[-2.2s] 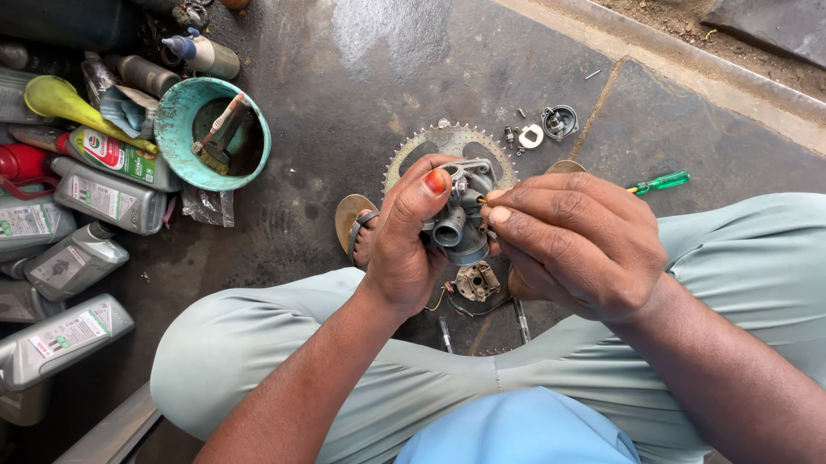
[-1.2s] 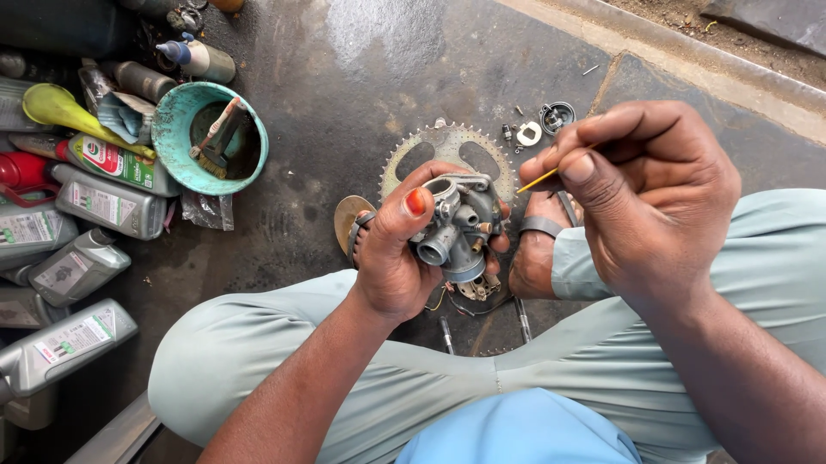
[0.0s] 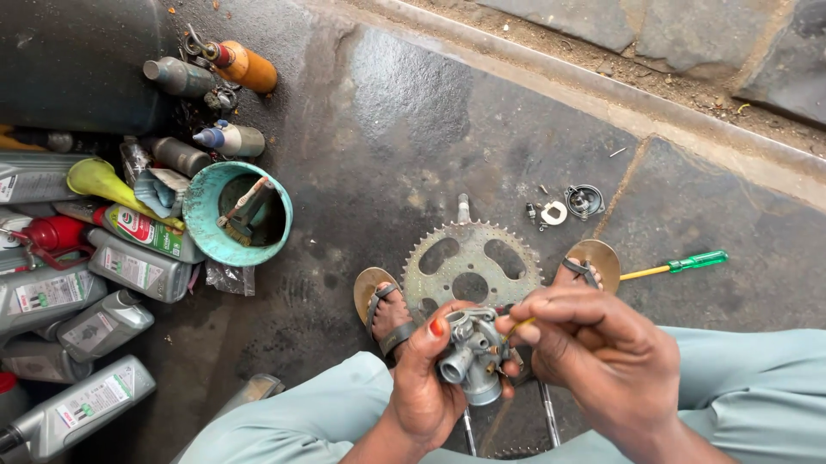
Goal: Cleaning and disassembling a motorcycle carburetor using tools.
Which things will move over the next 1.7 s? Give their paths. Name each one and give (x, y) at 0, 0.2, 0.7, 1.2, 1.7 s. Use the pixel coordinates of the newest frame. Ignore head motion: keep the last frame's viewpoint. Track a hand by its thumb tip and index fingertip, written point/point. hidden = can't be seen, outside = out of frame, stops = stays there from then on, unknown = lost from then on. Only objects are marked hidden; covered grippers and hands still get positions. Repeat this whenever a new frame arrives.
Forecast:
short thin yellow wire: (521, 326) (493, 346) (485, 343) (473, 335) (471, 333)
left hand: (434, 316)/(486, 316) (431, 320)/(475, 313) (432, 321)/(478, 318) (431, 320)/(471, 314) (424, 317)/(469, 317)
right hand: (537, 334)/(537, 315) (518, 350)/(520, 333) (490, 352)/(503, 335) (479, 367)/(490, 353) (484, 387)/(484, 362)

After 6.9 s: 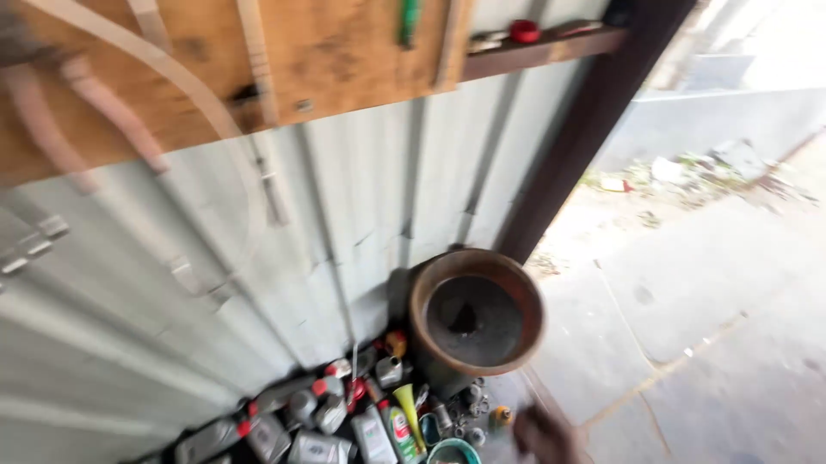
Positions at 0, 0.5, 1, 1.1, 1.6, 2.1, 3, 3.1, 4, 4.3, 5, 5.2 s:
dark green screwdriver with steel shaft: (538, 397) outside outside outside outside outside outside outside outside outside hidden hidden

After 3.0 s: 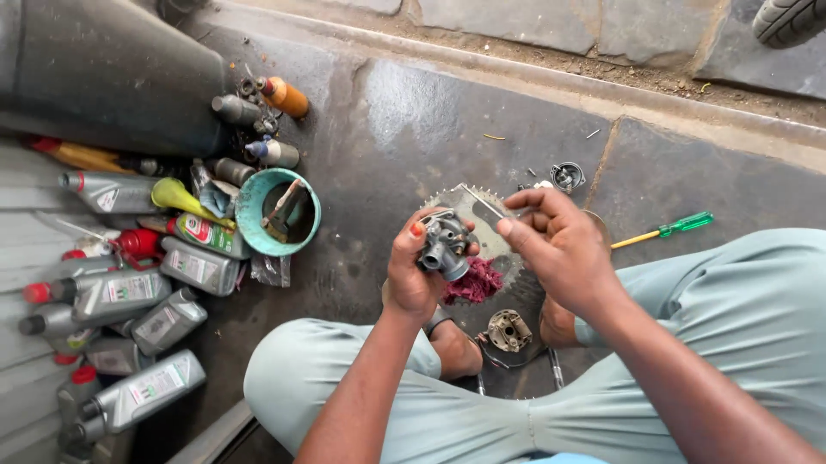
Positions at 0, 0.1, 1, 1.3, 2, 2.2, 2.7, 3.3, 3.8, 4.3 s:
grey metal carburetor body: (444, 245) (438, 233) (445, 228) (448, 231) (462, 233) (461, 234) (464, 235) (465, 238) (448, 234) (450, 242)
dark green screwdriver with steel shaft: (503, 217) (505, 221) (506, 233) (505, 234) hidden hidden hidden (487, 257) (492, 247) (492, 244)
left hand: (417, 228)/(447, 212) (410, 217)/(442, 203) (427, 217)/(450, 201) (437, 222)/(453, 203) (486, 229)/(474, 224) (488, 230)/(473, 234) (489, 232)/(474, 239) (488, 233)/(473, 242) (463, 219)/(456, 232) (439, 212)/(459, 223)
right hand: (509, 231)/(508, 214) (505, 231)/(504, 213) (501, 240)/(505, 228) (497, 242)/(502, 228) (489, 252)/(484, 251) (489, 257)/(485, 265) (492, 259)/(493, 271) (493, 260)/(496, 273) (495, 255)/(501, 268) (495, 246)/(503, 261)

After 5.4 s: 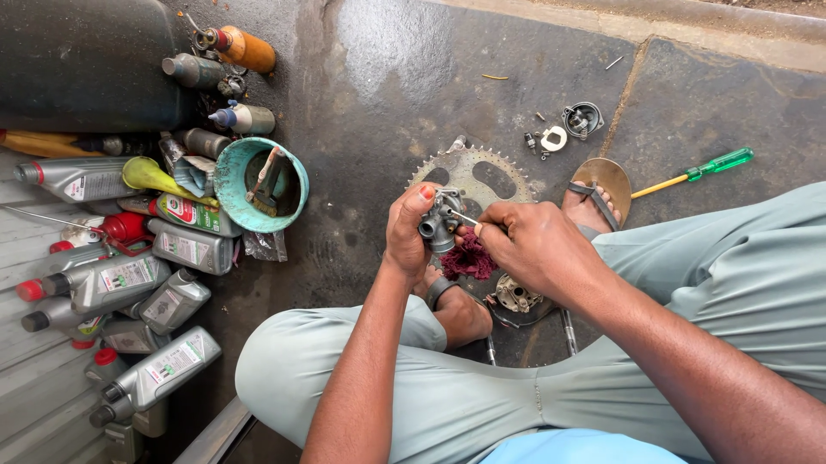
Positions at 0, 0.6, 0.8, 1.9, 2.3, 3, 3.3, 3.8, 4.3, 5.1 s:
dark green screwdriver with steel shaft: (474, 223) (477, 228) (482, 233) (499, 242) (484, 229) (483, 229) (490, 215) (484, 216) (475, 213) (468, 220)
left hand: (425, 190)/(447, 193) (448, 204)/(455, 198) (455, 209)/(459, 201) (469, 209)/(463, 201) (475, 203)/(461, 200) (468, 202)/(453, 204) (434, 185)/(436, 192) (398, 185)/(436, 195) (405, 182)/(439, 194) (425, 191)/(446, 194)
right hand: (481, 227)/(484, 225) (488, 231)/(487, 247) (487, 230)/(486, 249) (482, 228)/(473, 245) (482, 226)/(476, 242) (490, 231)/(485, 247) (499, 225)/(490, 239) (496, 226)/(486, 240) (484, 222)/(483, 232) (473, 226)/(476, 222)

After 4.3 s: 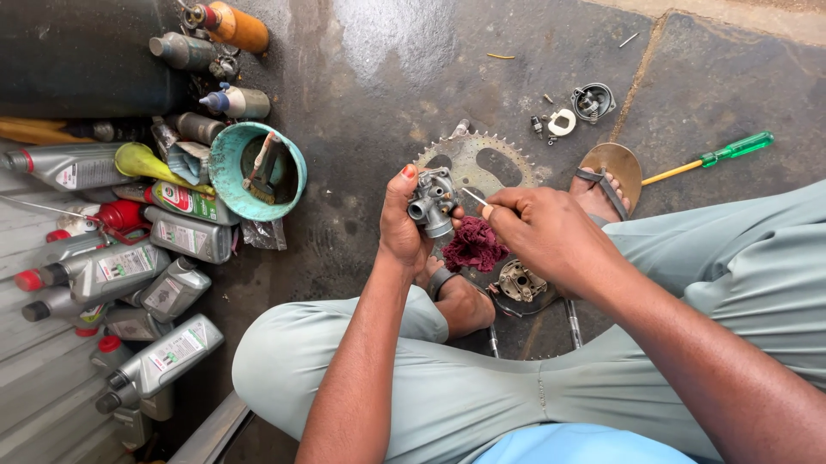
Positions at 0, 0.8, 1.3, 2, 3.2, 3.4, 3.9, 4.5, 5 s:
grey metal carburetor body: (432, 200) (446, 206) (453, 208) (452, 200) (433, 207) (435, 215) (453, 248) (451, 226) (454, 224)
dark green screwdriver with steel shaft: (481, 201) (475, 209) (478, 210) (479, 216) (490, 220) (487, 216) (522, 234) (502, 231) (519, 230)
left hand: (407, 169)/(443, 180) (428, 178)/(451, 180) (451, 191)/(457, 187) (473, 190)/(462, 188) (428, 172)/(436, 186) (412, 177)/(445, 195) (411, 222)/(456, 223) (419, 211)/(457, 202) (424, 216)/(451, 210)
right hand: (492, 211)/(490, 221) (480, 216)/(483, 211) (488, 215)/(485, 209) (484, 221)/(492, 230) (495, 227)/(489, 236) (497, 228)/(494, 234) (518, 247)/(522, 239) (509, 237)/(509, 227) (528, 242)/(532, 228)

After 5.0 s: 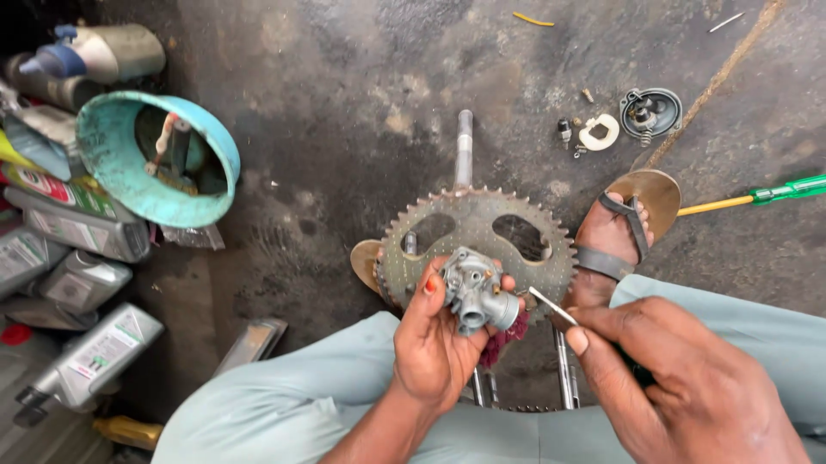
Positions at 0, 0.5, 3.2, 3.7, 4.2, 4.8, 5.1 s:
grey metal carburetor body: (478, 291) (478, 309) (485, 334) (489, 337) (494, 344) (468, 297) (471, 286)
dark green screwdriver with steel shaft: (572, 321) (562, 335) hidden hidden (528, 396) (507, 299) hidden
left hand: (437, 280)/(470, 262) (427, 290)/(470, 271) (433, 313)/(475, 285) (449, 326)/(478, 309) (466, 343)/(483, 318) (489, 320)/(478, 282) (494, 266)/(476, 266)
right hand: (586, 347)/(591, 322) (571, 351)/(573, 332) unknown

